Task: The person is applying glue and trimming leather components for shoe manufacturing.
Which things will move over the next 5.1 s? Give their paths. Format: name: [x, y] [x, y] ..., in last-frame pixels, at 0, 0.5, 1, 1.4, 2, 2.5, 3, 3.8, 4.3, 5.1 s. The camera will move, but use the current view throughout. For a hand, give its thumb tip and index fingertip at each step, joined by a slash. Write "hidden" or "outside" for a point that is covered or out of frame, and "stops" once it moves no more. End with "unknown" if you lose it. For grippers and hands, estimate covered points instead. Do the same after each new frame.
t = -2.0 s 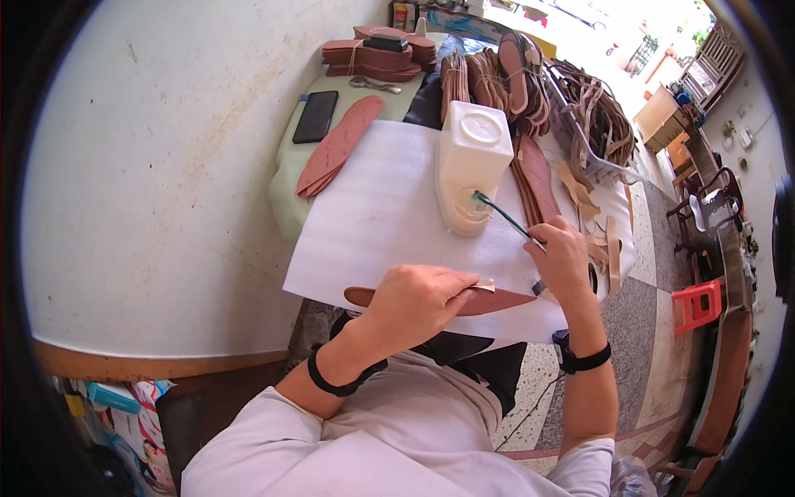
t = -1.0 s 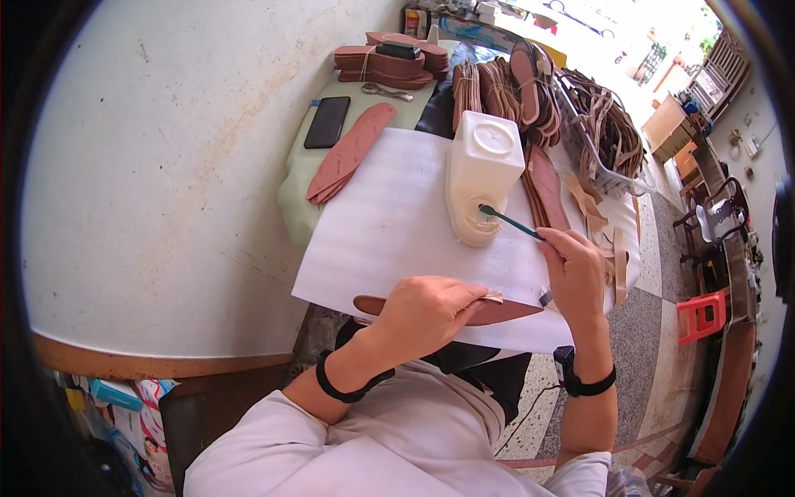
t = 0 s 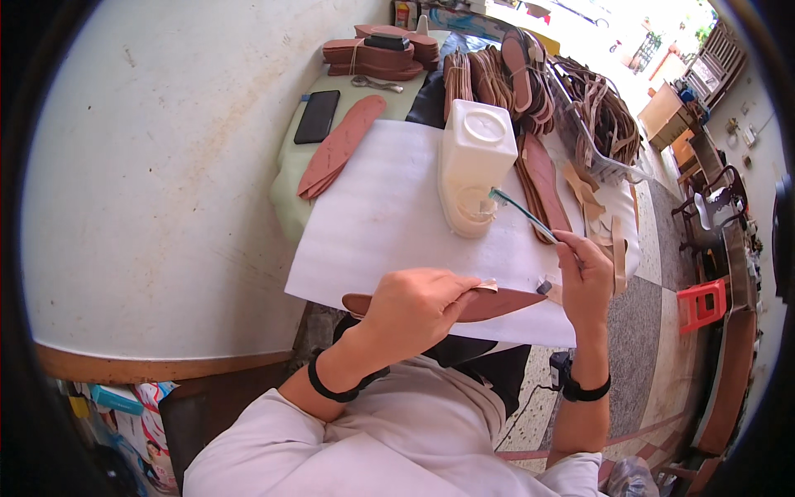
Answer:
brown leather insole with edge trim: [460, 306] [454, 293] [453, 293] [449, 291] [445, 292] [443, 287] stops
teal glue toothbrush: [527, 216] [532, 295] [521, 295] [534, 292] [538, 292] [540, 290] [545, 224] [511, 220] stops
left hand: [466, 294]/[476, 280] [457, 274]/[463, 262] [456, 274]/[462, 263] [453, 272]/[457, 261] [447, 271]/[453, 261] [444, 267]/[448, 257] [445, 268]/[454, 253] [456, 283]/[442, 206] [454, 283]/[423, 197] [470, 280]/[473, 264]
right hand: [560, 246]/[559, 237] [555, 335]/[562, 318] [544, 334]/[549, 317] [554, 332]/[559, 315] [558, 330]/[563, 314] [565, 326]/[567, 313] [581, 260]/[581, 246] [479, 290]/[479, 261] [478, 259]/[483, 254] [536, 262]/[536, 273]

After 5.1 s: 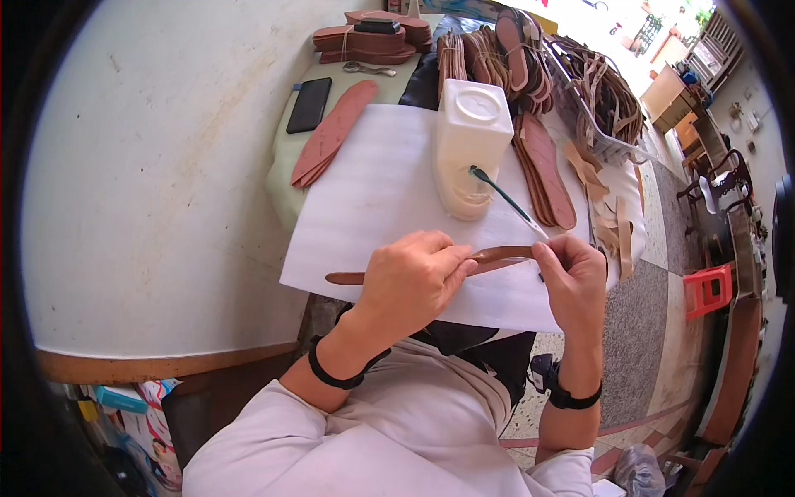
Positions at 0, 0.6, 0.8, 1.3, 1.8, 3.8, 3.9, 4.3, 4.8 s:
left hand: [468, 264]/[470, 248] [474, 264]/[480, 253] [473, 262]/[475, 253] [470, 261]/[472, 255] [481, 264]/[478, 263] [488, 272]/[489, 266] [488, 271]/[488, 265] [489, 273]/[488, 268] [475, 265]/[472, 259]
right hand: [537, 245]/[538, 256] [536, 257]/[539, 270] [535, 264]/[538, 276] [531, 266]/[537, 277] [530, 267]/[535, 278] [512, 279]/[513, 273] [515, 280]/[518, 273] [498, 282]/[502, 271] [515, 278]/[518, 260]

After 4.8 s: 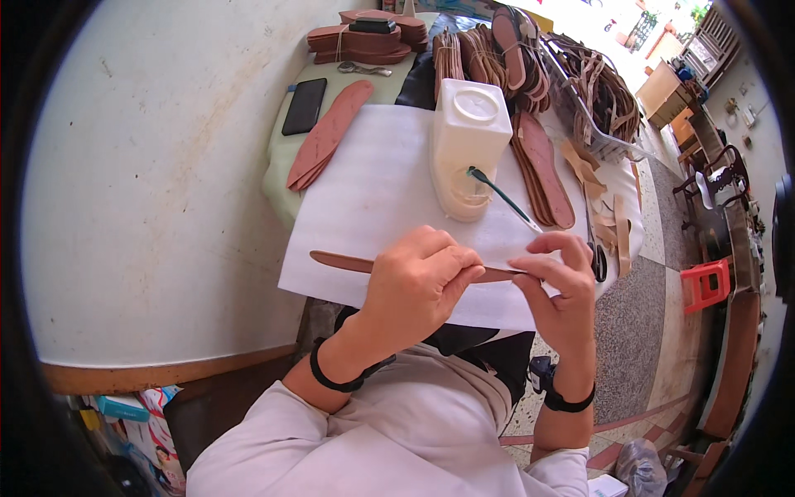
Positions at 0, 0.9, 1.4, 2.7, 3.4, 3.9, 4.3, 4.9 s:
brown leather insole with edge trim: [422, 271] [454, 271] [424, 283] [417, 289] [410, 282] [411, 279] [415, 290] [415, 292]
black-handled scissors: [593, 242] [593, 242] [593, 242] [589, 241] [605, 289] [519, 337] [515, 329] [513, 327]
left hand: [477, 267]/[473, 262] [459, 267]/[458, 259] [472, 282]/[470, 277] [466, 284]/[465, 281] [462, 273]/[464, 269] [457, 264]/[457, 257] [468, 279]/[468, 274] [471, 284]/[469, 279]
right hand: [517, 279]/[519, 262] [532, 279]/[539, 273] [531, 286]/[532, 279] [592, 270]/[602, 258] [598, 318]/[610, 298] [510, 403]/[523, 357] [508, 392]/[520, 348] [506, 385]/[518, 348]

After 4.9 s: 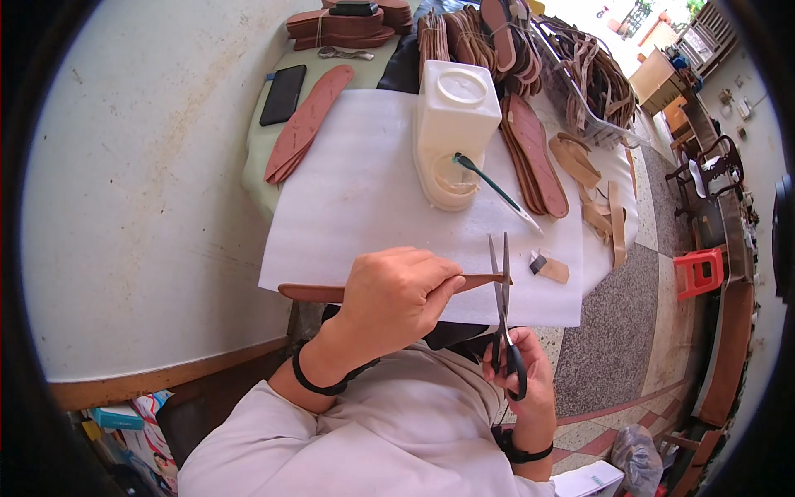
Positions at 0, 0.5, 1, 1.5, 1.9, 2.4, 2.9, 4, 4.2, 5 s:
brown leather insole with edge trim: [397, 290] [397, 290] [398, 288] [397, 287] [394, 287] [393, 288] [401, 295] [403, 300] [402, 299] [343, 224]
black-handled scissors: [503, 323] [504, 323] [506, 321] [507, 323] [594, 277] [587, 246] stops
left hand: [457, 279]/[454, 275] [459, 281]/[456, 276] [458, 281]/[456, 274] [457, 280]/[458, 272] [452, 278]/[455, 270] [454, 281]/[457, 275] [461, 295]/[465, 287] [461, 296]/[460, 290] [463, 295]/[464, 286] [279, 192]/[305, 175]
right hand: [497, 383]/[509, 342] [531, 382]/[504, 344] [535, 376]/[506, 344] [527, 372]/[508, 345] [586, 297]/[599, 291] [594, 257]/[598, 253] [507, 297]/[512, 285] [506, 293]/[508, 283] [506, 294]/[510, 279] [395, 323]/[401, 319]

